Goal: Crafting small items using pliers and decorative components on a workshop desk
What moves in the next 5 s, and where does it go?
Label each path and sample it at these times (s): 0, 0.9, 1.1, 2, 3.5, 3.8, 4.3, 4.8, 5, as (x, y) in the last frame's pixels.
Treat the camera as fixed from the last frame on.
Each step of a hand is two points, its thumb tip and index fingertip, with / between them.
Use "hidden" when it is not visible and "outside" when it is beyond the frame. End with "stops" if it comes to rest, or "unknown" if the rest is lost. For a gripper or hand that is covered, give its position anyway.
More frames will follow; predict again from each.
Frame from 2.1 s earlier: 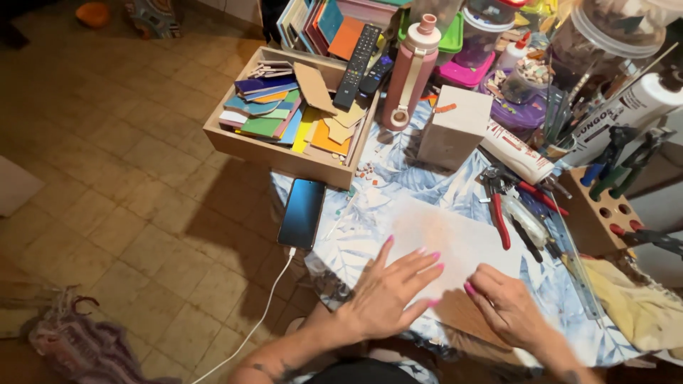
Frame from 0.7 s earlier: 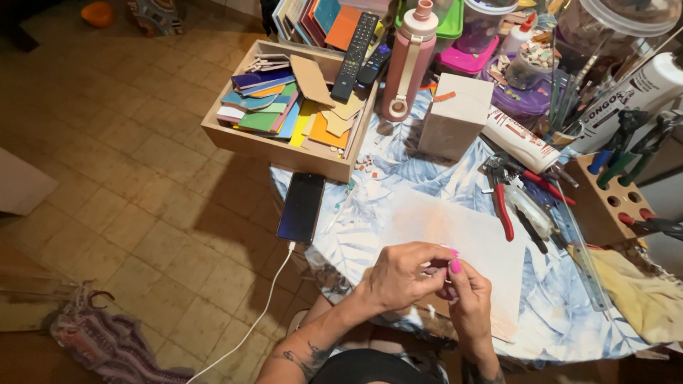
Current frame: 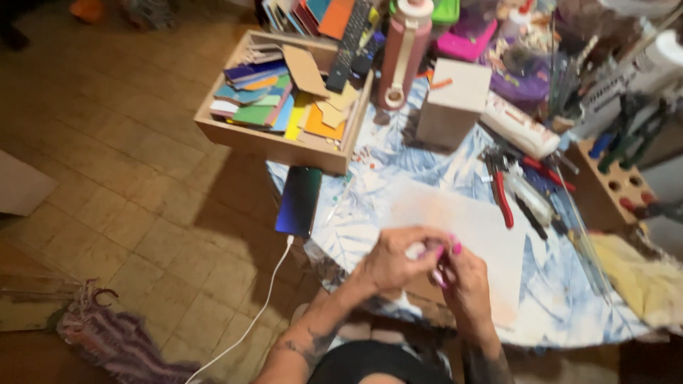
small orange mosaic tile: (447, 247) (429, 220) (431, 219) (430, 224) (430, 230) (429, 231) (429, 231) (479, 92) (466, 72)
left hand: (440, 251)/(452, 241) (426, 225)/(435, 210) (430, 229)/(436, 209) (427, 232)/(435, 217) (426, 237)/(434, 228) (423, 238)/(435, 225) (426, 241)/(437, 226) (402, 208)/(411, 195) (399, 208)/(410, 193)
right hand: (455, 244)/(431, 251) (437, 225)/(420, 219) (436, 225)/(421, 221) (434, 228)/(420, 225) (438, 233)/(420, 237) (435, 235)/(427, 241) (436, 234)/(426, 244) (483, 86)/(481, 78) (471, 66)/(473, 66)

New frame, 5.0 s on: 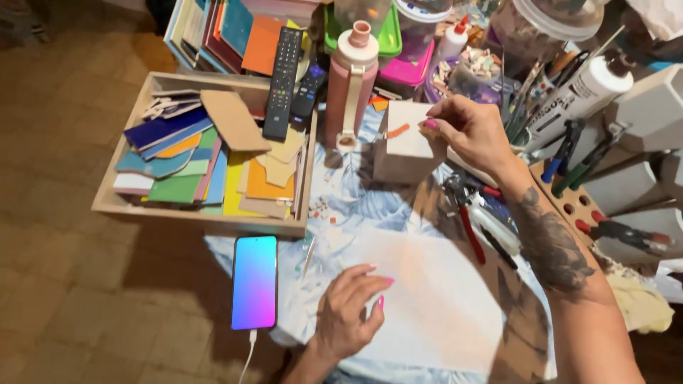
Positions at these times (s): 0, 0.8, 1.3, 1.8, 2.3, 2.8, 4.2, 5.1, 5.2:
small orange mosaic tile: hidden hidden hidden hidden hidden (322, 206) (388, 286) hidden hidden
left hand: (378, 300)/(388, 282) (374, 296)/(384, 278) (376, 295)/(385, 279) (384, 300)/(392, 288) (381, 304)/(389, 294) (377, 302)/(386, 294) (384, 299)/(388, 285) outside/(434, 381) outside/(431, 379)
right hand: (429, 121)/(432, 119) (417, 123)/(415, 116) (417, 121)/(410, 114) (366, 222)/(364, 214) (336, 213)/(334, 203) (325, 205)/(328, 202) (393, 279)/(396, 268) (449, 343)/(454, 338) (455, 355)/(461, 347)

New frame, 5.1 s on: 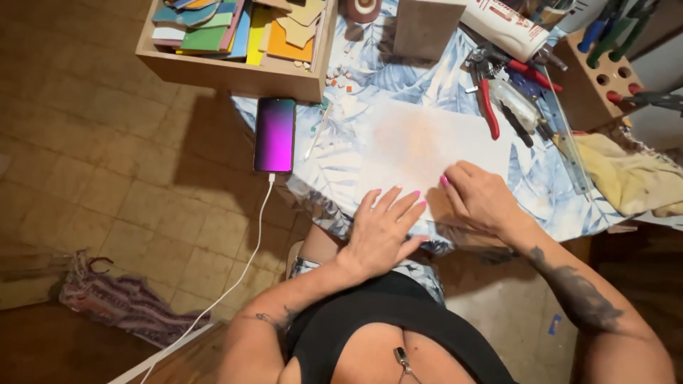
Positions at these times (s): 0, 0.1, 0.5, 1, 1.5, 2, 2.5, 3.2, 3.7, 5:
left hand: (426, 236)/(425, 206) (427, 251)/(424, 210) (424, 260)/(426, 207) (414, 259)/(421, 205) (411, 260)/(419, 206) (410, 259)/(420, 206) (412, 260)/(420, 206) (435, 191)/(443, 159) (425, 185)/(439, 161) (431, 194)/(436, 181)
right hand: (445, 185)/(451, 183) (452, 202)/(459, 197) (399, 152)/(406, 159) (444, 204)/(453, 209) (447, 204)/(453, 209) (408, 166)/(417, 172) (378, 140)/(390, 143) (450, 176)/(437, 183) (441, 175)/(431, 184) (443, 179)/(432, 197)

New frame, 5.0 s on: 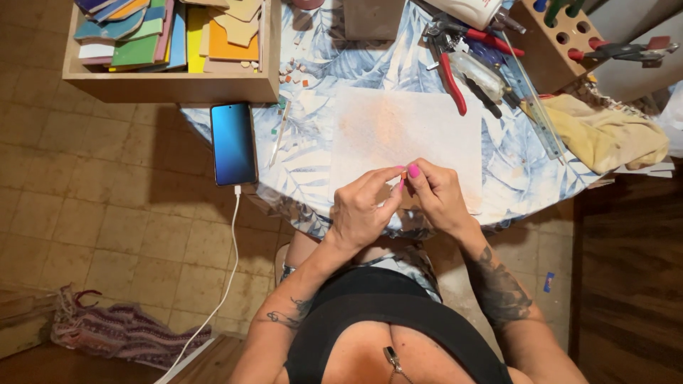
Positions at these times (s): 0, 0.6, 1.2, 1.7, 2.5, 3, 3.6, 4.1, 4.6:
small orange mosaic tile: (406, 174) hidden hidden hidden (407, 187) (408, 186) (412, 189) hidden hidden
left hand: (400, 184)/(403, 170) (405, 249)/(405, 203) (398, 250)/(403, 202) (398, 249)/(404, 202) (403, 198)/(409, 175) (401, 195)/(408, 174) (407, 199)/(410, 185) (412, 225)/(405, 190) (401, 235)/(400, 197)
right hand: (412, 166)/(404, 185) (426, 188)/(438, 189) (452, 191)/(460, 198) (421, 177)/(429, 176) (412, 183)/(403, 192) (415, 183)/(399, 193) (417, 183)/(405, 194) (427, 185)/(436, 187) (353, 134)/(364, 136)

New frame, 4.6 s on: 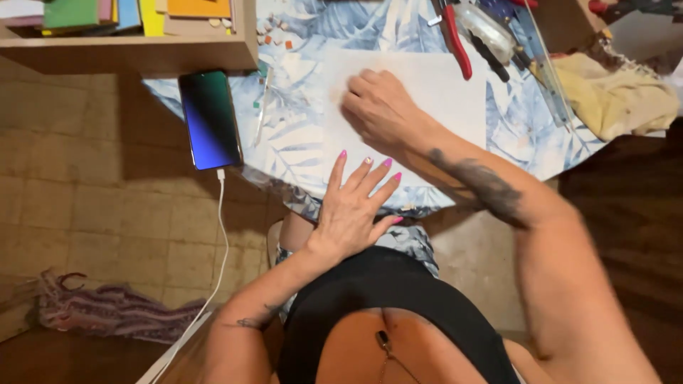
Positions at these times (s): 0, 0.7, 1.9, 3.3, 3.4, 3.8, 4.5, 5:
left hand: (399, 218)/(398, 177) (408, 187)/(417, 161) (409, 183)/(414, 164) (405, 179)/(414, 147) (407, 177)/(423, 148) (410, 173)/(416, 155) (397, 212)/(393, 171) (400, 146)/(400, 104)
right hand: (343, 107)/(355, 109) (416, 167)/(406, 179) (419, 167)/(408, 175) (429, 169)/(427, 178) (423, 164)/(421, 178) (418, 160)/(412, 178) (330, 112)/(339, 107) (476, 73)/(479, 79)

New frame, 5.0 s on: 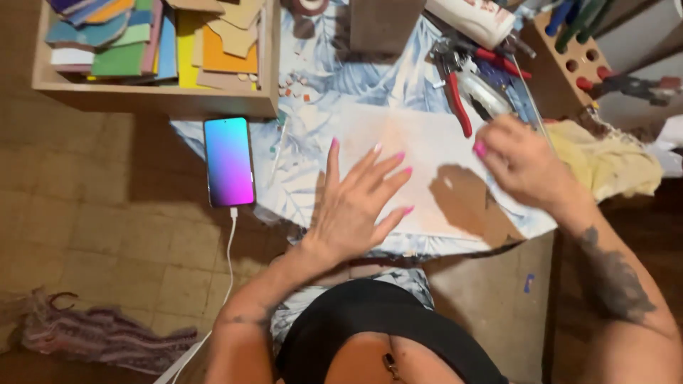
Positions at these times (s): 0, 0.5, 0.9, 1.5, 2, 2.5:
left hand: (409, 209)/(410, 173) (389, 94)/(395, 75) (383, 89)/(386, 74) (379, 90)/(382, 79) stops
right hand: (478, 147)/(481, 152) outside outside outside outside outside

